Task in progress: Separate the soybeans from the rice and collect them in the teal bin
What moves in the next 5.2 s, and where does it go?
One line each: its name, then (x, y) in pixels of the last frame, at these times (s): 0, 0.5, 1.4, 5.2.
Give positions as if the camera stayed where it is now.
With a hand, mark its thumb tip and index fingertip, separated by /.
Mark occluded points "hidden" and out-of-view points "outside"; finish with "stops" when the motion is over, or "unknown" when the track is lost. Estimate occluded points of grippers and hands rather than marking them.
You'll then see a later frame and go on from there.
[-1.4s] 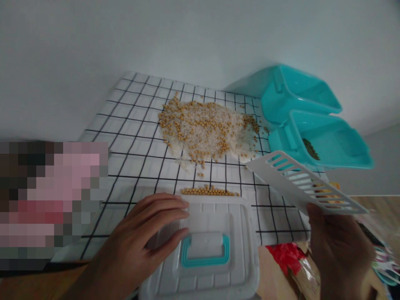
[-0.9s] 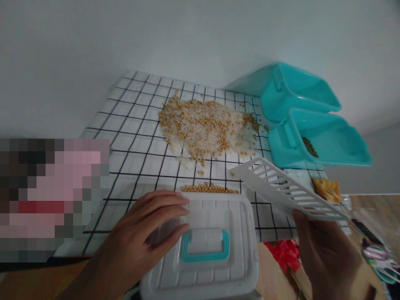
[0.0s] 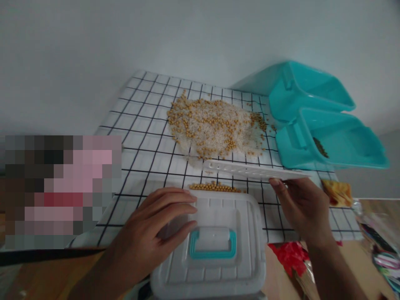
right hand: (271, 184)/(271, 178) (267, 176)/(266, 170) (268, 182)/(268, 179) unknown

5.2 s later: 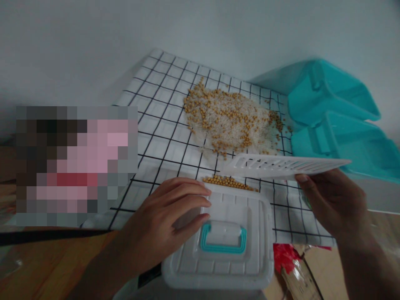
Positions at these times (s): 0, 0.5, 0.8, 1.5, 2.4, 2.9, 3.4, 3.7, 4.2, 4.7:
white slotted plastic divider: hidden (272, 150) (261, 162) (239, 146) (262, 160) (274, 151) (256, 141) (256, 142) (262, 146) (257, 146)

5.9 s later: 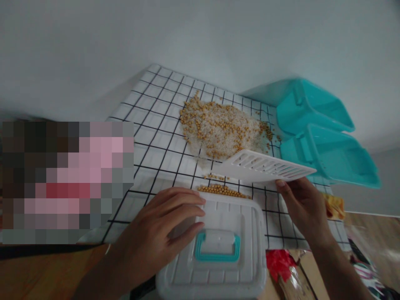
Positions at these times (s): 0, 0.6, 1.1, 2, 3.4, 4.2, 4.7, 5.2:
white slotted plastic divider: (262, 167) (254, 171) (258, 175) (267, 173) (270, 164) (268, 170) (276, 162) (270, 165)
right hand: (276, 184)/(275, 173) (272, 184)/(270, 173) (274, 189)/(273, 178) (281, 179)/(280, 172) (282, 165)/(284, 163) (281, 169)/(280, 162) (288, 164)/(287, 159) (283, 166)/(282, 163)

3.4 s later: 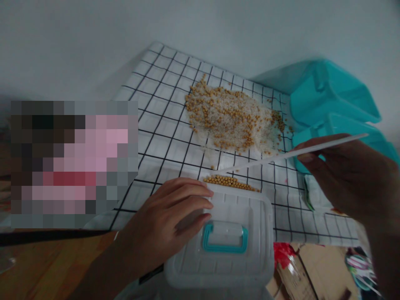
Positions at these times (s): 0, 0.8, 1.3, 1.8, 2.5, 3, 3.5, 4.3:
white slotted plastic divider: (284, 156) (282, 162) (291, 153) (284, 156) (277, 152) (276, 149) (274, 154) (273, 159)
right hand: (300, 157)/(300, 155) (298, 161)/(296, 154) (306, 156)/(305, 150) (299, 158)/(298, 155) (293, 158)/(291, 151) (290, 159)/(289, 144) (291, 161)/(288, 154) (290, 165)/(287, 157)

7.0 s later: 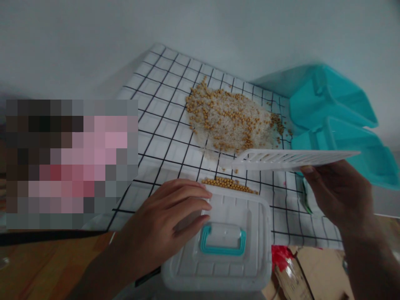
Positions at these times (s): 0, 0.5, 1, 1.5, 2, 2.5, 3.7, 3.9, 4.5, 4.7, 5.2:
white slotted plastic divider: hidden hidden (286, 168) (275, 151) (267, 161) (293, 162) (284, 174) (281, 175) (284, 176) (306, 178) (338, 240)
left hand: (202, 216)/(210, 210) (202, 216)/(210, 211) (201, 216)/(209, 211) (201, 215)/(210, 209) (201, 216)/(210, 211) (201, 216)/(209, 211) (201, 214)/(211, 210) (201, 214)/(211, 210) (202, 214)/(210, 212) (200, 217)/(209, 215) (203, 251)/(209, 224)

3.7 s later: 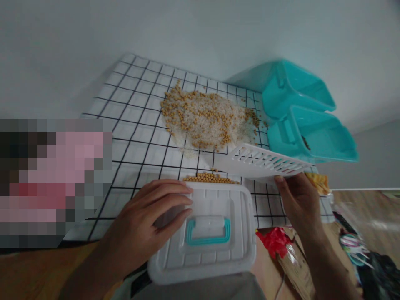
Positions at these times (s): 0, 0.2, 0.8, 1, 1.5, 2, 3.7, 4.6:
white slotted plastic divider: (261, 163) (258, 164) (260, 165) (278, 163) (312, 215) (264, 215) hidden (286, 163)
white box lid with teal handle: (206, 229) (208, 229) (209, 230) (209, 228) (210, 229) (208, 226) (207, 246) (142, 18)
left hand: (185, 211)/(192, 204) (184, 210)/(192, 205) (185, 211)/(191, 207) (184, 214)/(191, 210) (189, 245)/(192, 218) (181, 269)/(194, 218) (150, 276)/(196, 259) (97, 99)/(111, 28)
right hand: (276, 178)/(275, 168) (276, 179)/(274, 170) (278, 180)/(276, 169) (290, 185)/(289, 176) (313, 242)/(307, 220) (283, 251)/(277, 222) unknown

